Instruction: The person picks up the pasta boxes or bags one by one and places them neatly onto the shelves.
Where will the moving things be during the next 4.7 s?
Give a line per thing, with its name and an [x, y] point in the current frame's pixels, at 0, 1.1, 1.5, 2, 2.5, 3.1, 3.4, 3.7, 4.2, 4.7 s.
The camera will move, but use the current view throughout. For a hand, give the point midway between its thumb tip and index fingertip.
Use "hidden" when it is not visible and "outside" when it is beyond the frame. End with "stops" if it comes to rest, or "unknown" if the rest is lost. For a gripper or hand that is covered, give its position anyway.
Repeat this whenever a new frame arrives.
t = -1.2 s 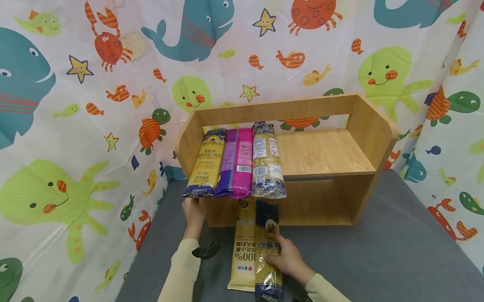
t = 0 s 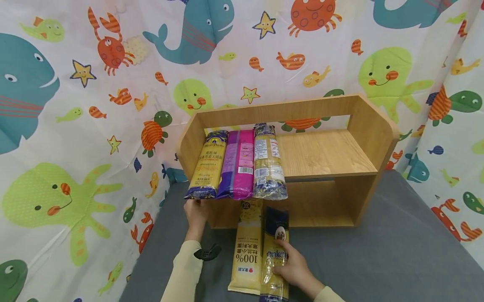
blue and yellow Ankara spaghetti bag: [275, 258] [327, 275] [348, 270] [368, 250] [350, 213] [320, 186] [311, 173] [304, 165] [300, 160] [298, 160]
right hand: [275, 254] [328, 274] [351, 268] [371, 239] [345, 196] [321, 172] [313, 160] [306, 154] [302, 151] [301, 149]

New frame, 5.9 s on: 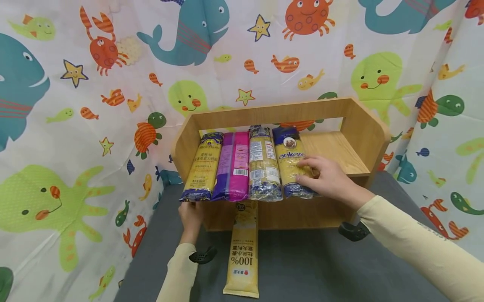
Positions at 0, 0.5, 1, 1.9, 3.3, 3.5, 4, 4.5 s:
right hand: [298, 172] [295, 172] [296, 172] [315, 210] [248, 241] [246, 240] [246, 240] [249, 246]

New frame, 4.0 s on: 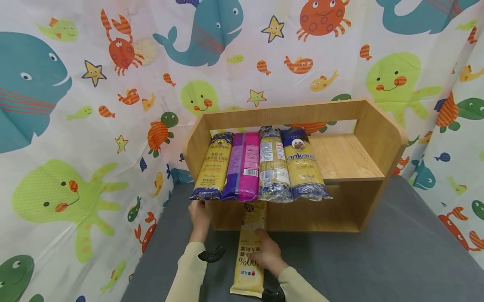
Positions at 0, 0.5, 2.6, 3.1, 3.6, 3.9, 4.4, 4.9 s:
pale yellow 100% durum pasta bag: [251, 247] [253, 250] hidden [395, 241] [370, 208] [354, 186] [343, 168] [339, 162]

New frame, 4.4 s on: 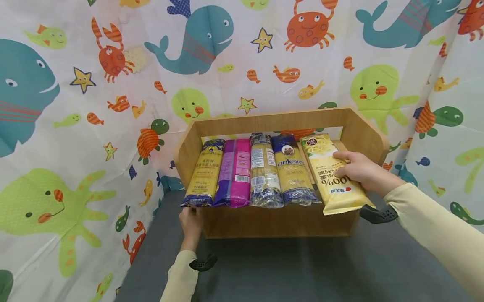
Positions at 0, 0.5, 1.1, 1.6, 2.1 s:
right hand: [335, 164] [332, 158] [330, 164] [327, 173] unknown

